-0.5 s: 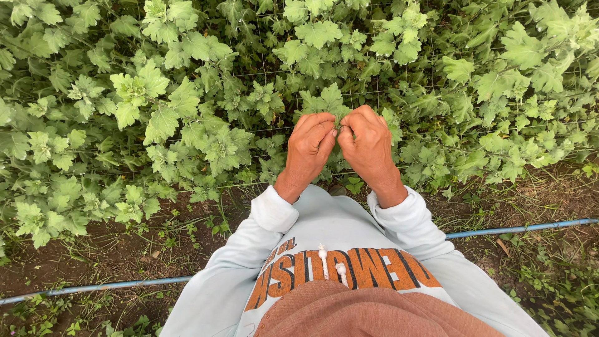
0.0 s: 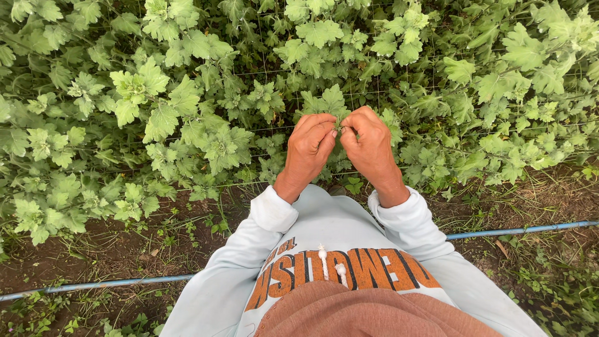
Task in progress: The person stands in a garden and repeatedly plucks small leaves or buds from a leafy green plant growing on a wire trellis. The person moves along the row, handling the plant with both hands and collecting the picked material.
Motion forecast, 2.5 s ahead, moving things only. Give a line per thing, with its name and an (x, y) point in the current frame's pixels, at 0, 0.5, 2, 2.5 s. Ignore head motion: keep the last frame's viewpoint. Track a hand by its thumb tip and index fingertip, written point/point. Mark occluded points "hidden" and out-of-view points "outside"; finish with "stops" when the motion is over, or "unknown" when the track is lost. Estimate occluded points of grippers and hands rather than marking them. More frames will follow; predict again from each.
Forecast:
leafy green shoot with buds: (312, 16) (312, 16) (287, 26) (292, 64)
left hand: (335, 127)/(337, 128) (332, 127)/(334, 127) (308, 106)/(316, 109) (287, 78)/(290, 77)
right hand: (350, 126)/(343, 131) (343, 124)/(340, 129) (306, 29)/(301, 28) (309, 82)/(304, 77)

